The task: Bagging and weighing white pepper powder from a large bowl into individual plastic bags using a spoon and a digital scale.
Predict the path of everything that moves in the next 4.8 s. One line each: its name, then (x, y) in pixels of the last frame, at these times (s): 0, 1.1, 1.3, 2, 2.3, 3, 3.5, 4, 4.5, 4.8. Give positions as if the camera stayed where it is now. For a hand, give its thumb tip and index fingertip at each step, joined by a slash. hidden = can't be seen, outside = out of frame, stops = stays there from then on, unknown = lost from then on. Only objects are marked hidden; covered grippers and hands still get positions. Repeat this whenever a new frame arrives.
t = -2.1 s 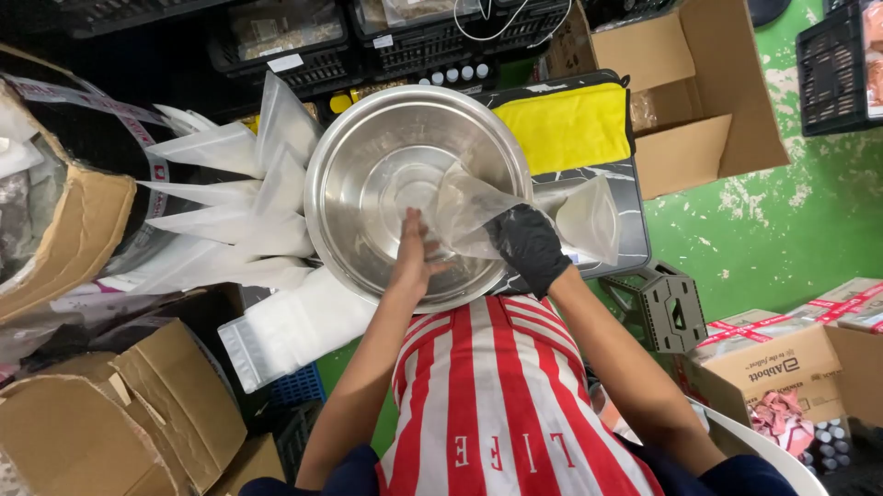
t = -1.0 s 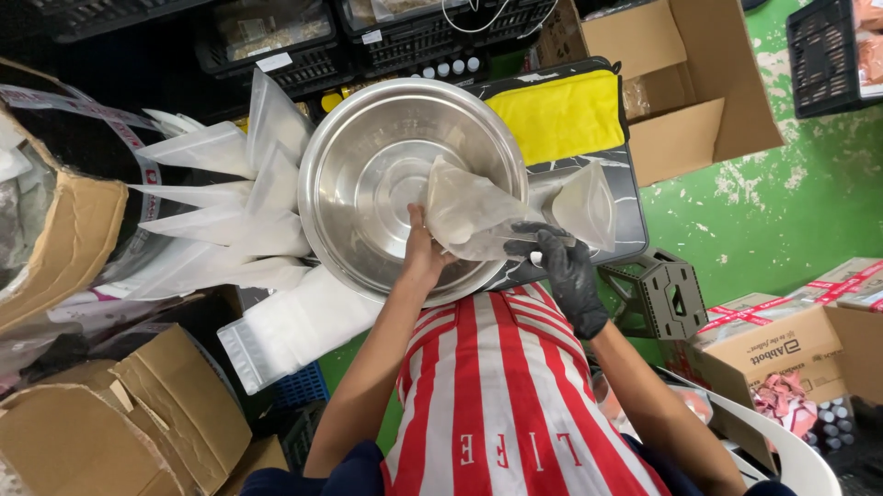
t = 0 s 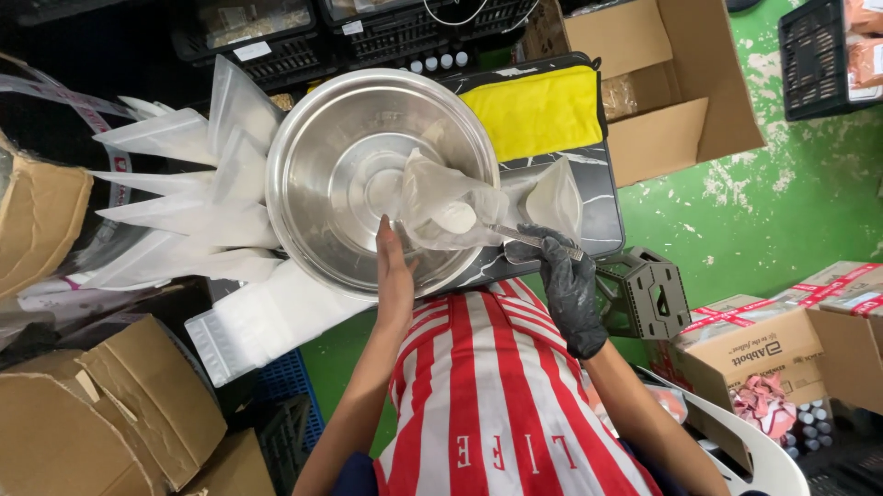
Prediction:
metal spoon: (508, 233) (634, 193) (646, 165) (526, 175) (432, 207) (514, 218) (496, 213) (484, 209) (475, 206) (495, 200)
small zip pouch of powder: (553, 201) (583, 196) (590, 229) (363, 218) (383, 201) (348, 211) (353, 206) stops
left hand: (387, 229)/(385, 216) (601, 243)/(574, 150) (593, 267)/(594, 189) (388, 244)/(325, 179) (395, 240)/(342, 164) (398, 236)/(287, 193) (403, 221)/(412, 220) (398, 206)/(416, 215) (399, 200)/(417, 209) (399, 204)/(412, 207)
right hand: (537, 239)/(529, 226) (703, 194)/(688, 190) (729, 166)/(706, 157) (612, 157)/(573, 164) (452, 193)/(433, 201) (549, 236)/(528, 226) (451, 220)/(451, 211) (454, 199)/(462, 202) (474, 195)/(472, 209) (501, 176)/(498, 194)

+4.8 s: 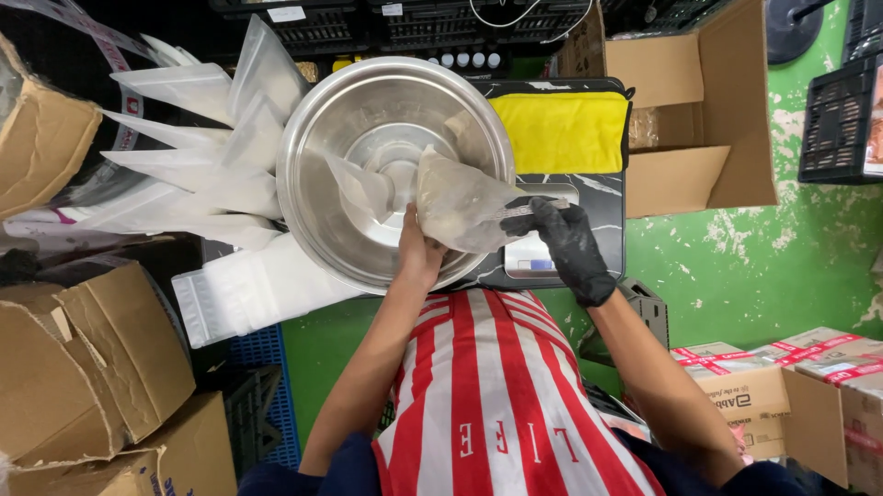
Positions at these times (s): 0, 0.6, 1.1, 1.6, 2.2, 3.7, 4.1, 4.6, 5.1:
metal spoon: (508, 214) (526, 217) (560, 228) (550, 221) (406, 207) (760, 219) (720, 233) hidden hidden
small zip pouch of powder: (360, 189) (360, 189) (368, 176) (398, 200) (401, 195) (585, 230) (571, 224) stops
left hand: (410, 198)/(421, 203) (412, 240)/(327, 209) (403, 206)/(339, 132) (409, 236)/(379, 162) (419, 232)/(380, 160) (613, 274)/(589, 195) (593, 310)/(586, 270) (400, 213)/(410, 210) (410, 190)/(425, 196)
right hand: (518, 190)/(512, 207) (566, 206)/(552, 210) (613, 222)/(594, 219) (611, 205)/(596, 208) (422, 243)/(417, 220) (843, 239)/(793, 220) (799, 253)/(755, 231) (480, 221)/(475, 214) (464, 224)/(469, 222)

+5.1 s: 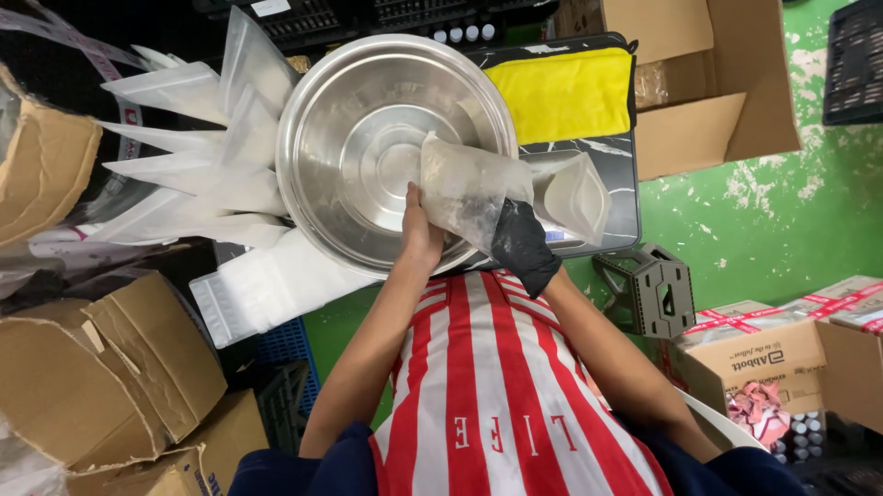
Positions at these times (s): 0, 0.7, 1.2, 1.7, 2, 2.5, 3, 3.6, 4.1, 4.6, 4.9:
metal spoon: hidden (479, 197) (524, 196) (577, 208) (640, 201) (696, 153) (570, 157) (381, 191) (525, 210) (494, 190) (489, 173)
small zip pouch of powder: (575, 197) (575, 197) (575, 197) (575, 197) (585, 200) (597, 257) (359, 201) (376, 174) (331, 178) (347, 176) (347, 176)
left hand: (411, 176)/(427, 181) (414, 160)/(412, 161) (413, 220)/(417, 217) (557, 279)/(532, 215) (613, 259)/(571, 149) (602, 285)/(605, 205) (394, 217)/(326, 163) (406, 203)/(342, 134) (384, 225)/(292, 149) (463, 199)/(481, 170) (433, 160)/(448, 137)
right hand: (469, 205)/(475, 202) (482, 184)/(478, 182) (554, 186)/(526, 180) (635, 205)/(611, 203) (715, 187)/(686, 184) (799, 154)/(756, 156) (660, 150)/(615, 142) (406, 213)/(401, 195) (575, 240)/(558, 215) (526, 187)/(504, 177) (504, 173)/(492, 161)

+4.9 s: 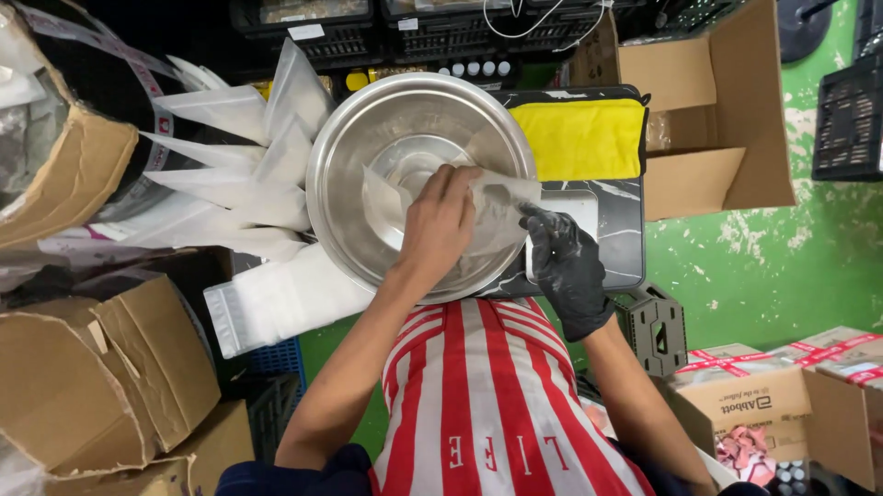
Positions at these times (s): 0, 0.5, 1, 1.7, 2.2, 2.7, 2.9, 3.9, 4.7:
metal spoon: (516, 209) hidden hidden hidden hidden (548, 206) (550, 200) (588, 229) (421, 228)
large crumpled plastic bag of powder: (494, 209) (501, 217) (475, 201) (483, 186) (478, 174) (517, 192) (505, 190) stops
small zip pouch of powder: (385, 205) (385, 205) (385, 205) (385, 205) (385, 205) (385, 205) (385, 205) (398, 203) (418, 205)
left hand: (464, 193)/(480, 173) (493, 206)/(505, 179) (504, 234)/(517, 222) (537, 268)/(558, 241) (513, 233)/(537, 205) (524, 182)/(542, 148) (472, 164)/(469, 112) (415, 225)/(380, 168) (436, 245)/(402, 166)
right hand: (530, 211)/(520, 199) (523, 210)/(516, 203) (531, 222)/(530, 220) (510, 225)/(510, 216) (532, 216)/(533, 203) (580, 219)/(563, 208) (595, 214)/(572, 203) (666, 240)/(632, 234) (424, 258)/(425, 236)

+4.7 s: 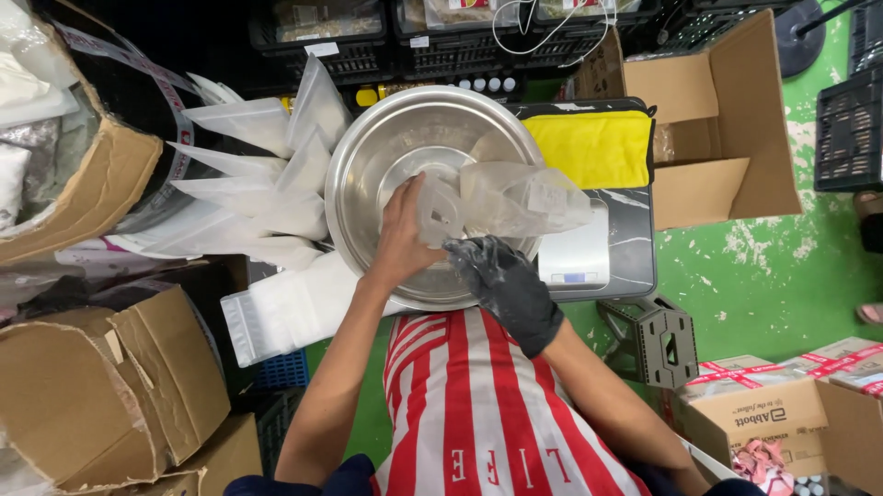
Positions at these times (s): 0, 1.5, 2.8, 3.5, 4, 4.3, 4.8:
metal spoon: (444, 231) (743, 206) (718, 205) (629, 186) (544, 197) stops
small zip pouch of powder: (437, 211) (645, 243) (640, 246) (620, 241) (644, 256) (638, 273) (525, 290)
left hand: (455, 250)/(423, 173) (663, 308)/(637, 217) (566, 268)/(563, 265) (630, 280)/(617, 275) (632, 274)/(619, 284) (595, 281)/(585, 294) (547, 294)/(531, 280)
right hand: (447, 261)/(448, 238) (860, 231)/(818, 223) (837, 235)/(782, 224) (699, 191)/(673, 190) (657, 169)/(634, 162) (709, 243)/(715, 239) (556, 266)/(560, 249)

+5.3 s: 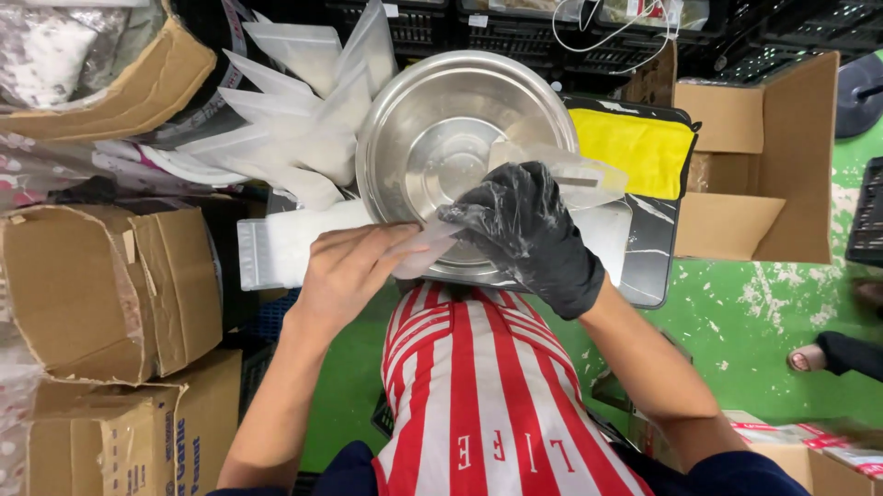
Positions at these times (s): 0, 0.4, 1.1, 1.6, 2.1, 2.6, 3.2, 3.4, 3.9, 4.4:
small zip pouch of powder: (425, 245) (378, 242) (327, 232) (344, 196) (337, 188) stops
left hand: (416, 242)/(416, 236) (363, 246)/(369, 246) (287, 236)/(289, 238) (320, 207)/(320, 203) (365, 202)/(344, 189) (344, 257)/(298, 289) (324, 264)/(302, 282) (324, 264)/(301, 281) (320, 268)/(309, 280) (298, 276)/(303, 281)
right hand: (451, 229)/(461, 211) (399, 223)/(414, 201) (409, 210)/(411, 170) (482, 226)/(479, 209) (652, 209)/(640, 206) (626, 212)/(616, 208) (623, 214)/(612, 212) (618, 212)/(608, 209) (620, 211)/(609, 205) (613, 206)/(603, 200)

